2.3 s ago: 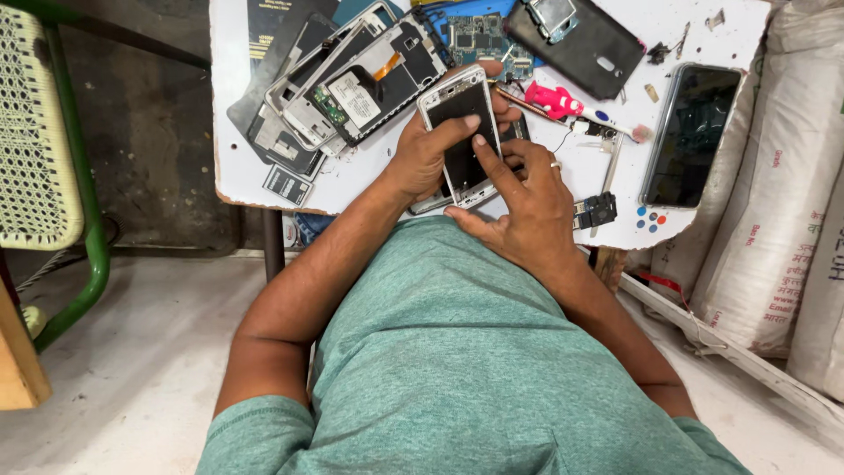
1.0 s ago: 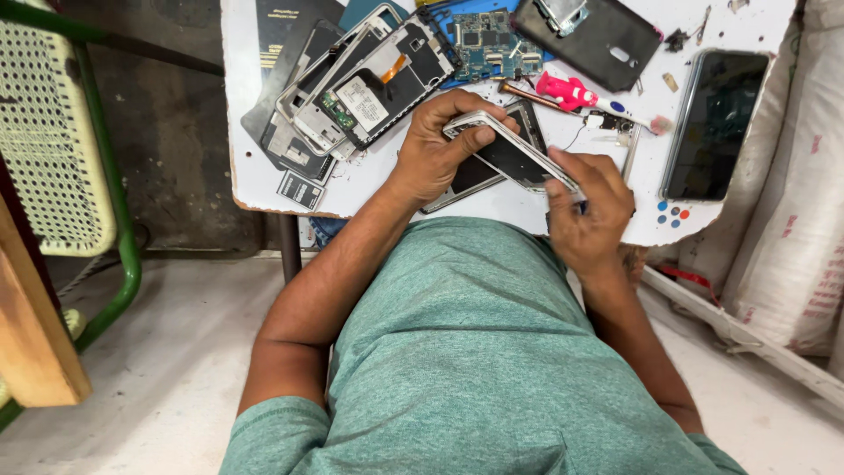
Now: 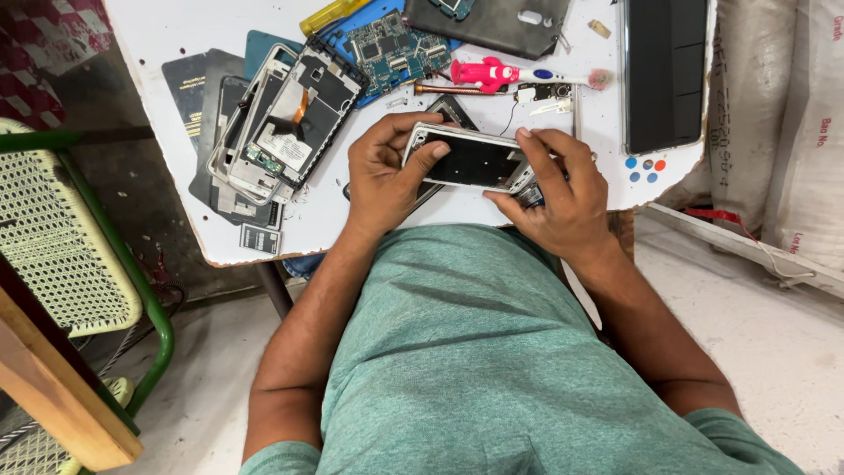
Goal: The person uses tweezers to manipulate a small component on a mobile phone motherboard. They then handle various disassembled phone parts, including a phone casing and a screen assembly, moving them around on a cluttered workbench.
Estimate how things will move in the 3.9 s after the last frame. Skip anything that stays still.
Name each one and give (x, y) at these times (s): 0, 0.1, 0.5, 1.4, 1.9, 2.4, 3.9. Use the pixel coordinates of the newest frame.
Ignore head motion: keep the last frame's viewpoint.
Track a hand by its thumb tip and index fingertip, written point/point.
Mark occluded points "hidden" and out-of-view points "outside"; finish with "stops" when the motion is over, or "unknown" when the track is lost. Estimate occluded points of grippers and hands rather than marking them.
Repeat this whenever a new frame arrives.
white phone frame with black panel: (472, 160) (471, 158) (476, 156) (495, 155) (511, 150) (505, 164) (489, 177)
left hand: (440, 145)/(435, 117) (442, 143)/(440, 117) (437, 145)/(443, 117) (449, 156)/(450, 125) (441, 153)/(449, 138) (455, 172)/(460, 148) (446, 169)/(447, 154)
right hand: (485, 197)/(520, 134) (489, 192)/(519, 129) (493, 201)/(534, 122) (550, 158)/(539, 156) (556, 165)/(555, 147) (541, 166)/(545, 150) (538, 187)/(559, 164)

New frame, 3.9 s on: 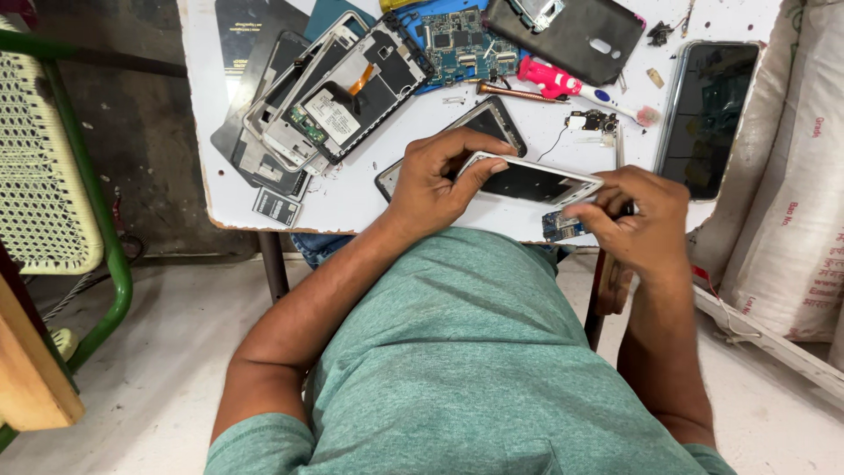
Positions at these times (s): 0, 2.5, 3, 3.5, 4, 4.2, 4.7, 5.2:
white phone frame with black panel: (530, 182) (498, 172) stops
metal tweezers: (620, 148) (620, 148) (620, 148) (620, 148) (620, 148) (620, 148) (622, 137) (624, 127)
large blue-green motherboard: (467, 47) (485, 44) (497, 18) (488, 17) stops
small teal circuit board with metal slots: (537, 11) (516, 81) (535, 53) (520, 51) (518, 53) (513, 53) stops
left hand: (500, 164)/(505, 149) (504, 107)/(507, 51) (529, 80)/(525, 16) (525, 75)/(526, 11) (524, 76)/(524, 5) (518, 77)/(516, 8) (513, 74)/(507, 9) (514, 75)/(508, 9)

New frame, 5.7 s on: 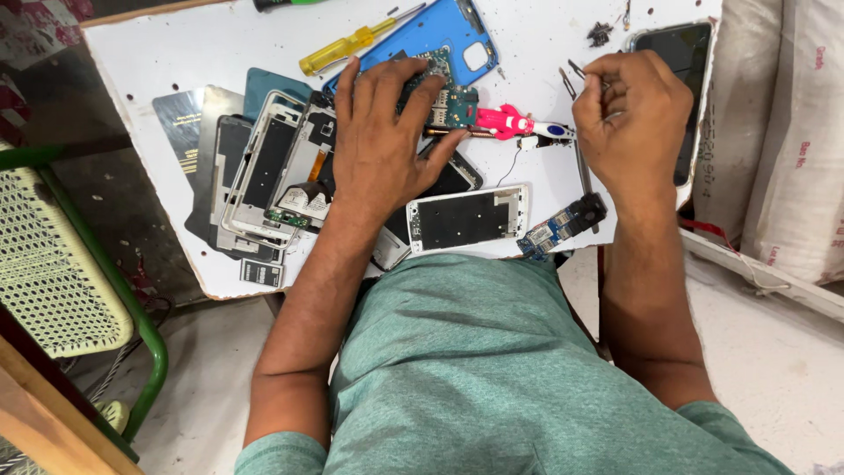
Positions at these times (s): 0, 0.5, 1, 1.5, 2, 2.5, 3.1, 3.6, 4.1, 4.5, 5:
metal tweezers: (591, 82) (621, 43) (614, 41) (584, 78) hidden hidden (565, 161) (574, 126) (542, 165) (624, 121) (627, 52)
small black component with wire: (545, 141) (545, 141) (545, 141) (545, 141) (545, 141) (545, 141) (545, 141) (545, 141) (515, 160) (595, 108) (559, 53)
large blue-green motherboard: (422, 71) (423, 67) (425, 66) (425, 63) (425, 66) (429, 62) (402, 59) (404, 63) (407, 63) (406, 65) (402, 69)
small teal circuit board with metal slots: (452, 108) (452, 105) (454, 106) (455, 103) (455, 106) (457, 101) (448, 87) (452, 90) (453, 90) (452, 90) (452, 101)
left hand: (460, 134)/(437, 79) (460, 133)/(437, 77) (461, 134)/(436, 77) (461, 134)/(438, 77) (462, 132)/(437, 76) (463, 131)/(434, 102) (461, 138)/(456, 115) (459, 134)/(446, 126) stops
right hand: (600, 80)/(594, 76) (632, 53)/(625, 44) (611, 46)/(622, 42) (577, 84)/(587, 74) (583, 69)/(591, 61) (603, 152)/(616, 156) (555, 158)/(568, 154) (569, 125)/(578, 114) (517, 168)/(527, 142) (596, 119)/(608, 115) (561, 52)/(584, 47)

